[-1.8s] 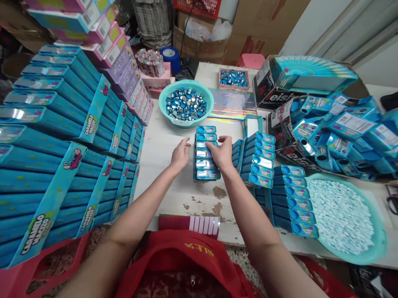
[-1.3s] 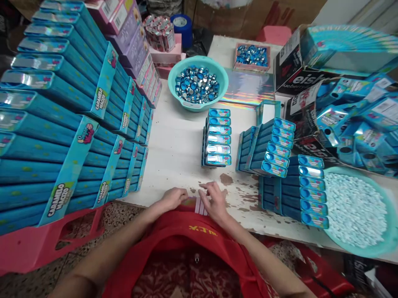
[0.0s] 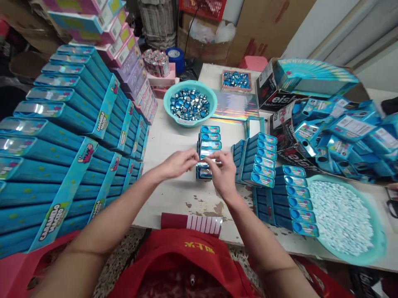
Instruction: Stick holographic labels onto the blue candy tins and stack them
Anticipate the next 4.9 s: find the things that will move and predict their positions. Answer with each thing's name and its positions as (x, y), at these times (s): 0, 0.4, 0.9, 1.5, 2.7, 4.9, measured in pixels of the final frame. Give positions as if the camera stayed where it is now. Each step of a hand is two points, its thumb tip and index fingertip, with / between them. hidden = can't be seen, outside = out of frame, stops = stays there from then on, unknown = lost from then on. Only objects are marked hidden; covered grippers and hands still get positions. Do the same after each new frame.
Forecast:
small holographic label: (206, 161) (207, 136) (209, 137) hidden hidden hidden
left hand: (198, 162)/(199, 163) (200, 135)/(202, 132) (204, 146)/(200, 138) (180, 208)/(182, 211) (194, 193)/(193, 200) (196, 152)/(199, 144)
right hand: (208, 158)/(208, 159) (212, 134)/(213, 135) (215, 134)/(220, 133) (189, 213)/(185, 206) (204, 190)/(205, 192) (219, 147)/(203, 150)

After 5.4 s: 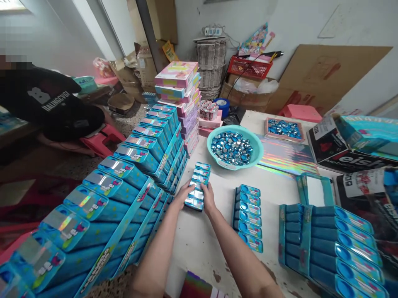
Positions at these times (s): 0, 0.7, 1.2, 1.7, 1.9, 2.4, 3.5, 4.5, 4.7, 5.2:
tray of blue candy tins: (198, 186) (191, 175) stops
holographic label sheet: (208, 290) outside outside outside outside outside outside stops
small holographic label: hidden hidden hidden (209, 295) (222, 284) (248, 243) (250, 242) (250, 242) hidden hidden
small holographic label: hidden hidden hidden hidden hidden hidden hidden (223, 276) (243, 246) (248, 225)
left hand: (197, 182)/(198, 178) (211, 283)/(213, 284) (199, 267)/(201, 271) (207, 273)/(209, 268) (216, 285)/(217, 285) (241, 241)/(233, 247) (202, 284)/(203, 280) (220, 276)/(220, 271) (236, 246)/(233, 252) (239, 222)/(240, 219)

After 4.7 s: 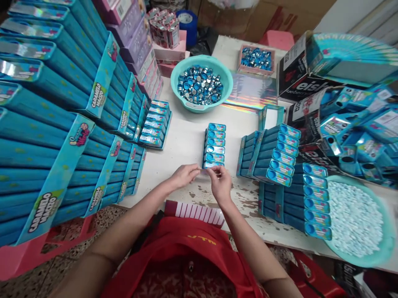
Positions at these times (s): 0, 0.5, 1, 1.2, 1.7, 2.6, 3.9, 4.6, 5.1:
small holographic label: (205, 170) (211, 156) (211, 159) (211, 159) (211, 159) hidden hidden hidden hidden
left hand: (200, 172)/(199, 176) (205, 157)/(206, 154) (191, 176)/(195, 171) (173, 202)/(173, 200) (171, 196)/(173, 198) (204, 151)/(206, 150) (167, 194)/(168, 193) (169, 195)/(170, 195) (176, 188)/(178, 188)
right hand: (209, 168)/(210, 171) (217, 157)/(219, 158) (221, 162)/(223, 158) (189, 190)/(187, 186) (175, 205)/(174, 204) (215, 151)/(216, 153) (177, 202)/(172, 195) (175, 203)/(170, 201) (178, 193)/(181, 196)

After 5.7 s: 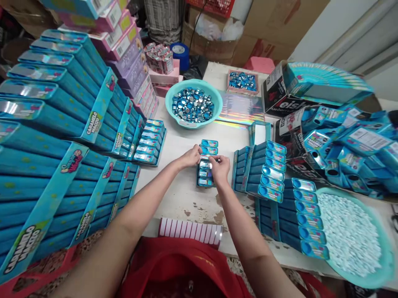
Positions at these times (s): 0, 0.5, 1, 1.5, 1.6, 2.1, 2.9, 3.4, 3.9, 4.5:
holographic label sheet: (191, 231) (191, 231) (191, 231) (191, 231) (191, 231) (190, 224) (184, 243) (182, 252) (185, 248) (188, 246)
left hand: (199, 159)/(202, 154) (199, 156)/(202, 151) (200, 160)/(201, 158) (198, 175)/(194, 169) (192, 199)/(191, 193) (182, 213)/(177, 218) (194, 271)/(200, 239) (194, 256)/(193, 255) (175, 241)/(168, 244) (167, 236)/(167, 237)
right hand: (210, 157)/(212, 158) (211, 155)/(212, 157) (210, 157)/(215, 156) (219, 162)/(224, 158) (218, 181)/(220, 176) (211, 247)/(214, 234) (202, 270)/(202, 255) (202, 261)/(204, 258) (214, 246)/(214, 242) (217, 240)/(218, 236)

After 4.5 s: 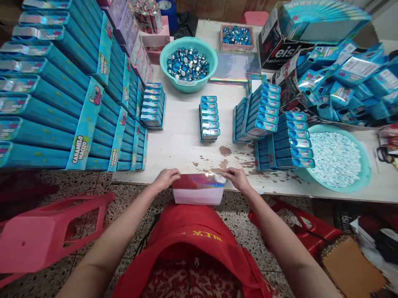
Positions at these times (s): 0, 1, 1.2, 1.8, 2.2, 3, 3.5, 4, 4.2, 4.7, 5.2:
holographic label sheet: (198, 187) (199, 173) (198, 173) (198, 172) (198, 173) (198, 173) (198, 173) (196, 173) (196, 176) (197, 176) (199, 174)
small holographic label: hidden hidden hidden (221, 173) (224, 154) (204, 104) (205, 105) (208, 105) (208, 105) (208, 105) hidden
small holographic label: hidden hidden hidden hidden hidden hidden hidden hidden hidden (220, 161) (205, 103)
left hand: (179, 177)/(180, 180) (213, 167)/(212, 164) (213, 167)/(214, 169) (213, 167)/(214, 169) (223, 153)/(224, 155) (197, 105)/(199, 101) (202, 105)/(202, 106) (212, 167)/(212, 169) (211, 164)/(211, 168) (213, 158)/(215, 163) (202, 106)/(202, 105)
right hand: (222, 175)/(222, 175) (219, 167)/(218, 166) (221, 167)/(219, 164) (221, 174)/(221, 175) (229, 152)/(231, 157) (209, 103)/(210, 105) (210, 103)/(216, 103) (220, 159)/(216, 154) (217, 171)/(214, 165) (224, 160)/(226, 164) (209, 104)/(210, 106)

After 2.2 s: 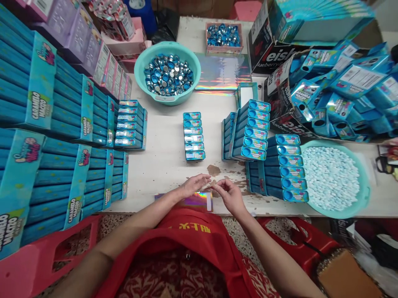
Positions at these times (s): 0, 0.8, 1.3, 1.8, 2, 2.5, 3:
small holographic label: (209, 185) (186, 124) (189, 124) (191, 124) (191, 124) (191, 124) hidden
small holographic label: hidden hidden hidden hidden hidden (204, 194) (187, 125)
left hand: (208, 182)/(210, 182) (179, 124)/(181, 121) (185, 124)/(185, 124) (198, 194)/(200, 194) (198, 190)/(198, 193) (199, 185)/(202, 188) (183, 129)/(183, 128)
right hand: (214, 184)/(217, 188) (193, 122)/(194, 123) (194, 122)/(201, 121) (206, 187)/(202, 181) (205, 197)/(201, 190) (209, 192)/(211, 197) (191, 126)/(193, 127)

